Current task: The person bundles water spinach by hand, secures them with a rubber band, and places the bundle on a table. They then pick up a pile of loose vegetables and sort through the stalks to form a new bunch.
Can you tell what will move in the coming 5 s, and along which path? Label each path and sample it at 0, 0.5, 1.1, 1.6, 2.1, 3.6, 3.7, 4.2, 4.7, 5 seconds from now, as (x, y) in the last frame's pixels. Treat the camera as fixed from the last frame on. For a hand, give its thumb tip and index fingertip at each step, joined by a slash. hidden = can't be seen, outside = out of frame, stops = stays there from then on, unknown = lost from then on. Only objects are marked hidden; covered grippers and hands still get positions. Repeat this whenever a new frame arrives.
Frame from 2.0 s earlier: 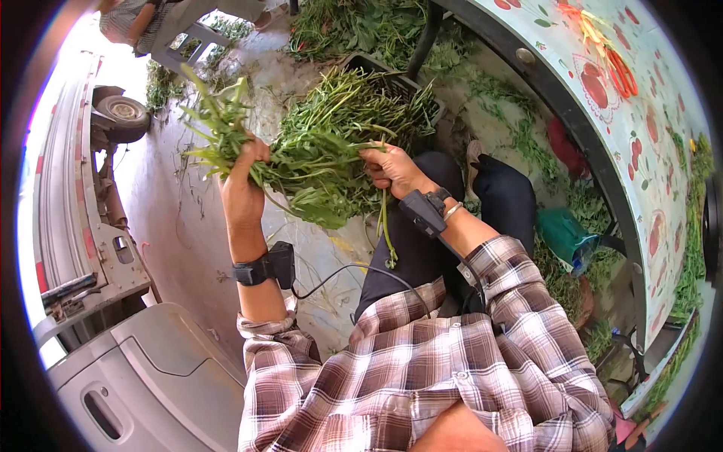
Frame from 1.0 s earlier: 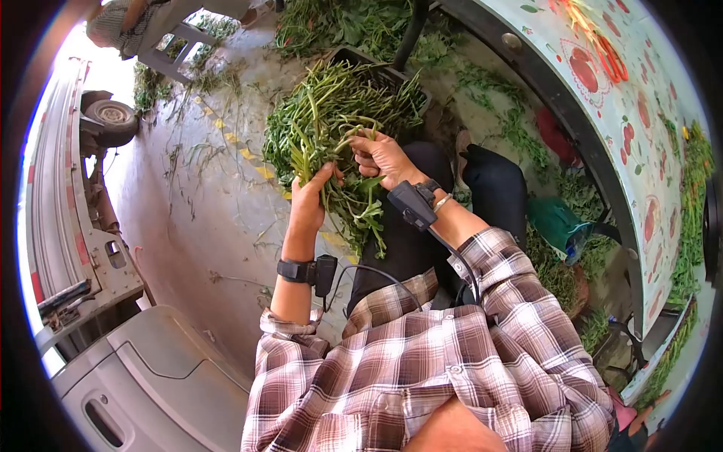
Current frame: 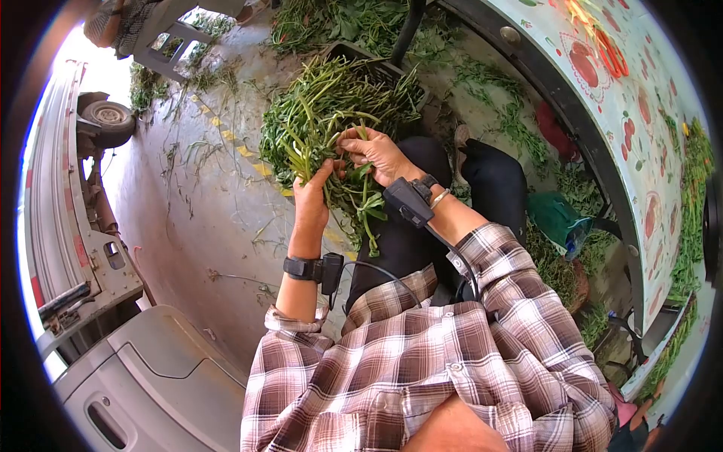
bunch of water spinach: (337, 181) (341, 182) (340, 186) (340, 186) (340, 185) (343, 173) (343, 174) (320, 188) (232, 223) (310, 182)
left hand: (328, 161)/(330, 154) (338, 167)/(334, 157) (333, 173)/(327, 164) (335, 171)/(333, 157) (337, 172)/(334, 156) (345, 176)/(341, 162) (345, 175)/(342, 163) (262, 177)/(273, 181) (209, 206)/(210, 207) (300, 171)/(300, 166)
right hand: (343, 143)/(343, 139) (342, 138)/(341, 138) (338, 148)/(341, 145) (342, 148)/(343, 143) (340, 150)/(336, 146) (344, 130)/(338, 134) stops

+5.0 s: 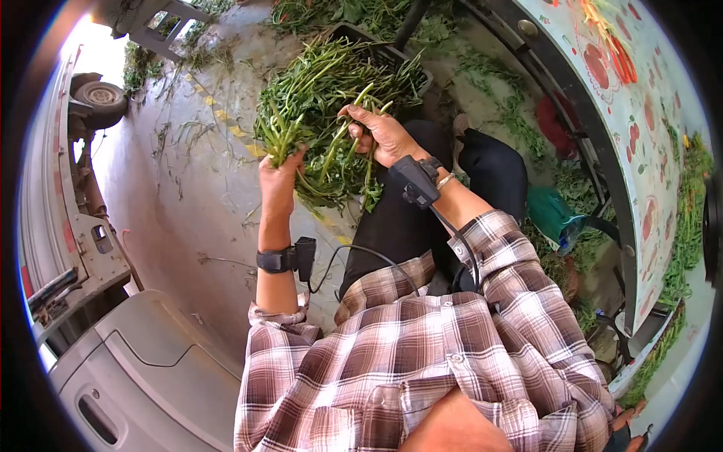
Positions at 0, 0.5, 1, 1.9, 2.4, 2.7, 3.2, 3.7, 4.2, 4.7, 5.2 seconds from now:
bunch of water spinach: (311, 160) (331, 152) (332, 152) (342, 156) (338, 153) (340, 154) stops
left hand: (300, 149)/(300, 144) (330, 131)/(329, 127) (330, 135)/(328, 131) (337, 139)/(333, 133) (317, 137)/(321, 134) (326, 138)/(323, 132) (332, 142)/(327, 133) (334, 146)/(332, 137) (326, 146)/(324, 136) (330, 140)/(326, 129) (328, 137)/(329, 130)
right hand: (351, 106)/(341, 117) (334, 132)/(331, 130) (333, 143)/(329, 135) (334, 124)/(331, 128) (354, 106)/(344, 113) (335, 124)/(337, 127) (338, 120)/(339, 118) (343, 116)/(343, 115) (346, 115)/(346, 115) (334, 129)/(333, 128) (337, 125)/(334, 123)

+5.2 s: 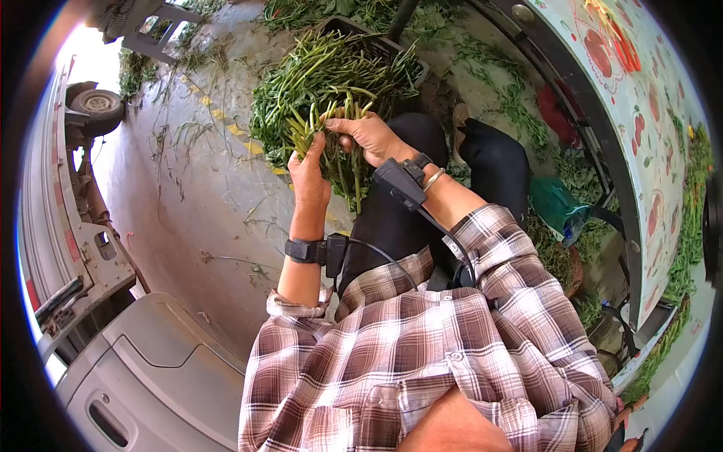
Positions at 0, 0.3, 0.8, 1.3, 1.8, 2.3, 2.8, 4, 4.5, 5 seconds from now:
left hand: (320, 135)/(321, 127) (321, 136)/(322, 131) (316, 136)/(323, 123) (314, 129)/(320, 116) (313, 132)/(332, 121) (317, 135)/(332, 125) (316, 138)/(324, 132) (323, 142)/(318, 132) (316, 140)/(311, 132) (308, 137)/(302, 133)

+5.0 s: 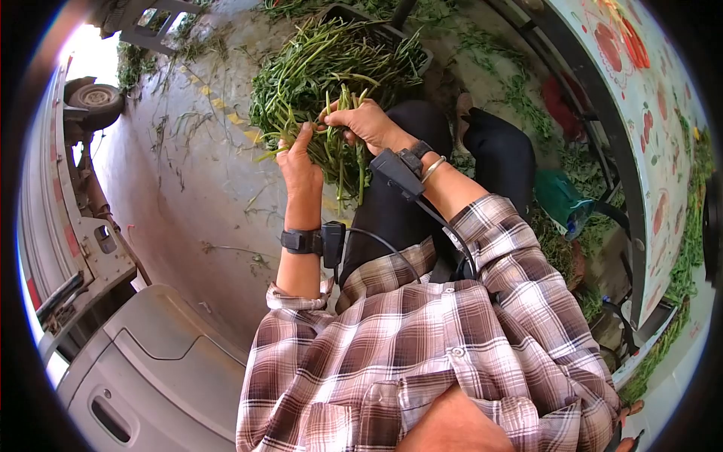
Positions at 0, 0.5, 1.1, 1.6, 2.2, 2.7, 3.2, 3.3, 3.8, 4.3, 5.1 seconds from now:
left hand: (308, 125)/(301, 121) (323, 133)/(325, 129) (322, 135)/(331, 134) (319, 129)/(324, 119) (322, 135)/(327, 130) (327, 141)/(330, 132) (333, 145)/(338, 132) (333, 145)/(338, 132) (329, 143)/(335, 135) (326, 142)/(331, 137) (324, 142)/(331, 144)

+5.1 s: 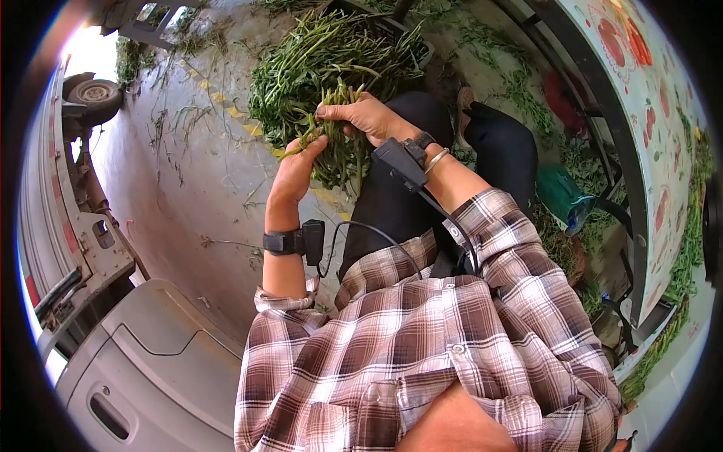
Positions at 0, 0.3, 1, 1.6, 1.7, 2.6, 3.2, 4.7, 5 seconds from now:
left hand: (322, 134)/(328, 135) (322, 142)/(329, 136) (333, 154)/(341, 134) (317, 136)/(329, 129) (311, 134)/(327, 128) (330, 150)/(340, 153) (320, 145)/(326, 134) (311, 125)/(317, 114) (313, 125)/(315, 113)
right hand: (319, 111)/(320, 110) (320, 124)/(317, 118) (320, 146)/(318, 140) (319, 123)/(318, 120) (319, 120)/(318, 117) (321, 130)/(318, 124) (322, 122)/(318, 118) (321, 118)/(318, 112) (319, 115)/(319, 109)

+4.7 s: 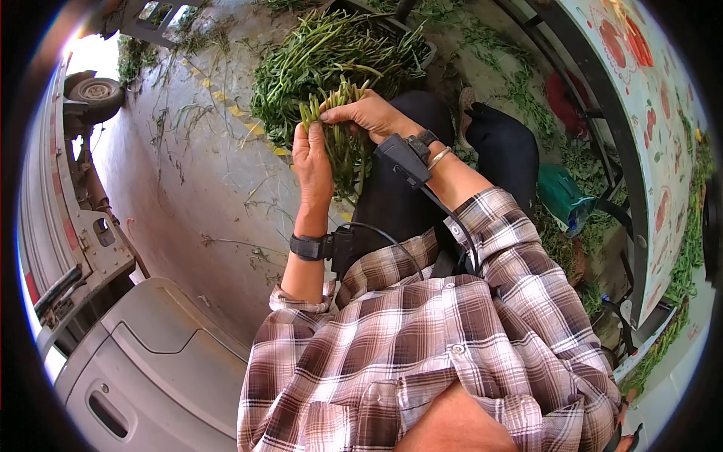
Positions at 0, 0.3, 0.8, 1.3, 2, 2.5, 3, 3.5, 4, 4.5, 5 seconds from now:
bunch of water spinach: (343, 139) (344, 139) (343, 139) (344, 140) (347, 140) (347, 140) (345, 145) (346, 145) (350, 128) (352, 126) (346, 133)
left hand: (315, 123)/(321, 112) (316, 123)/(319, 112) (307, 120)/(312, 114) (313, 119)/(317, 111) (343, 131)/(341, 115) (340, 129)/(345, 122) (338, 130)/(344, 122) (347, 130)/(351, 123) (346, 141)/(336, 127) (346, 140)/(341, 134) (182, 170)/(183, 165)
right hand: (325, 116)/(322, 110) (323, 113)/(323, 108) (323, 117)/(324, 111) (322, 117)/(323, 114) (324, 115)/(328, 106) (330, 113)/(324, 107) (323, 126)/(319, 118) (327, 118)/(319, 116) (337, 90)/(332, 95) (334, 93)/(336, 98) (338, 83)/(338, 103)

